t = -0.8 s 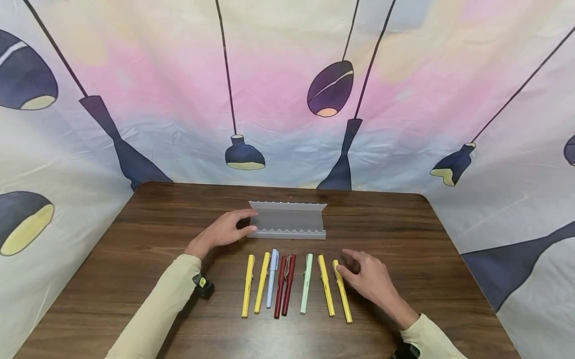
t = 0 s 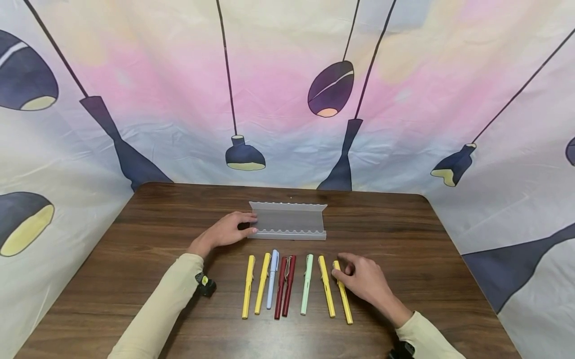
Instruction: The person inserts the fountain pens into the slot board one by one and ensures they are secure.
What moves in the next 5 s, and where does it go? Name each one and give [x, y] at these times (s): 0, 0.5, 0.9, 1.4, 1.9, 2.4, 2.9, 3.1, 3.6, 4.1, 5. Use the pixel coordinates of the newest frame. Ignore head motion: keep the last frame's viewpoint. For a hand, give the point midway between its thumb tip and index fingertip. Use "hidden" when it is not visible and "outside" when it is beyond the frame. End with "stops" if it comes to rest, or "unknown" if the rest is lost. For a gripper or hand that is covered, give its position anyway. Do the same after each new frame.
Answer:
yellow fountain pen: [343, 292] [343, 292] [347, 292] [348, 292] [347, 292] [349, 287] [351, 267] [351, 259] [344, 240] [339, 223] [327, 209]
right hand: [328, 265] [327, 268] [329, 268] [332, 268] [330, 268] [334, 262] [337, 243] [337, 235] [336, 216] [333, 202] [324, 189]

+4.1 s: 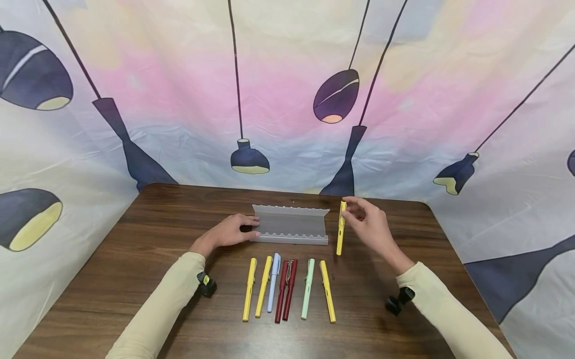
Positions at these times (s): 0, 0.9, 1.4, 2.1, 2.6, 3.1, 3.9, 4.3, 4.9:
yellow fountain pen: [341, 227] [330, 213] [327, 216] stops
right hand: [336, 207] [327, 194] [323, 198] [320, 201] [320, 200] [324, 203] [320, 237] [316, 256] [313, 266]

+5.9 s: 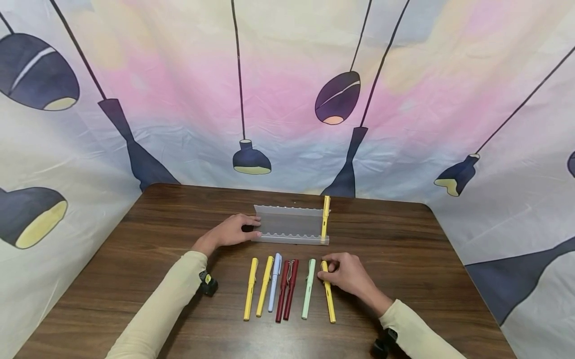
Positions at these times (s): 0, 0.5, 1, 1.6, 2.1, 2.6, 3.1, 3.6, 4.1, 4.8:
yellow fountain pen: [329, 291] [329, 290] [332, 285] [333, 269] [329, 255] [328, 235] [324, 221] [323, 215] [320, 215] [319, 221]
right hand: [313, 269] [315, 268] [319, 261] [322, 245] [321, 232] [320, 215] [320, 201] [319, 197] [316, 198] [313, 203]

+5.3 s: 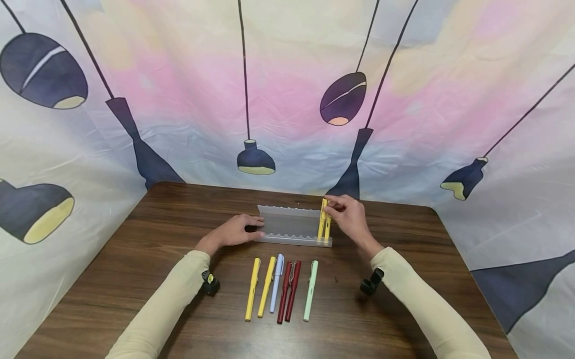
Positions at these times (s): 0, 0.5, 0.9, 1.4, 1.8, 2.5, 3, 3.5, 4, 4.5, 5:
right hand: [316, 203] [317, 202] [319, 204] [319, 222] [315, 242] [305, 262] [304, 266] [301, 267] [303, 267] [305, 264] [306, 260]

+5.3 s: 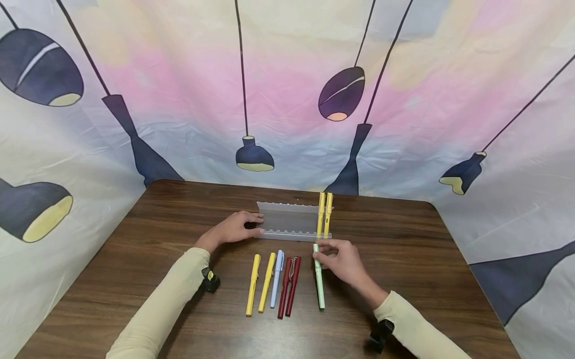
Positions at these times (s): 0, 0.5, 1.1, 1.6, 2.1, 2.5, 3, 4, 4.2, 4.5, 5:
mint green fountain pen: [319, 276] [321, 260] [320, 231] [319, 216] [316, 210] [315, 211] stops
right hand: [307, 251] [311, 235] [314, 209] [314, 196] [313, 191] [311, 193] [309, 198] [308, 196] [309, 197] [310, 199] [310, 215]

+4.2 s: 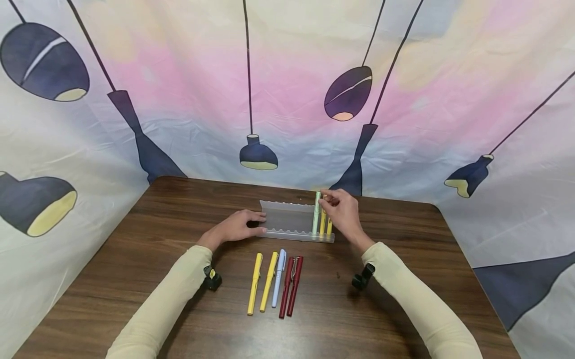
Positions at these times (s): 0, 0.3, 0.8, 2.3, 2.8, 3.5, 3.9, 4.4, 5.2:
dark red fountain pen: [295, 286] [295, 286] [295, 286] [295, 286] [295, 286] [296, 286] [298, 286] [300, 287] [304, 279]
right hand: [312, 197] [314, 199] [313, 215] [288, 261] [287, 262] [289, 264] [291, 264] [292, 264] [296, 253]

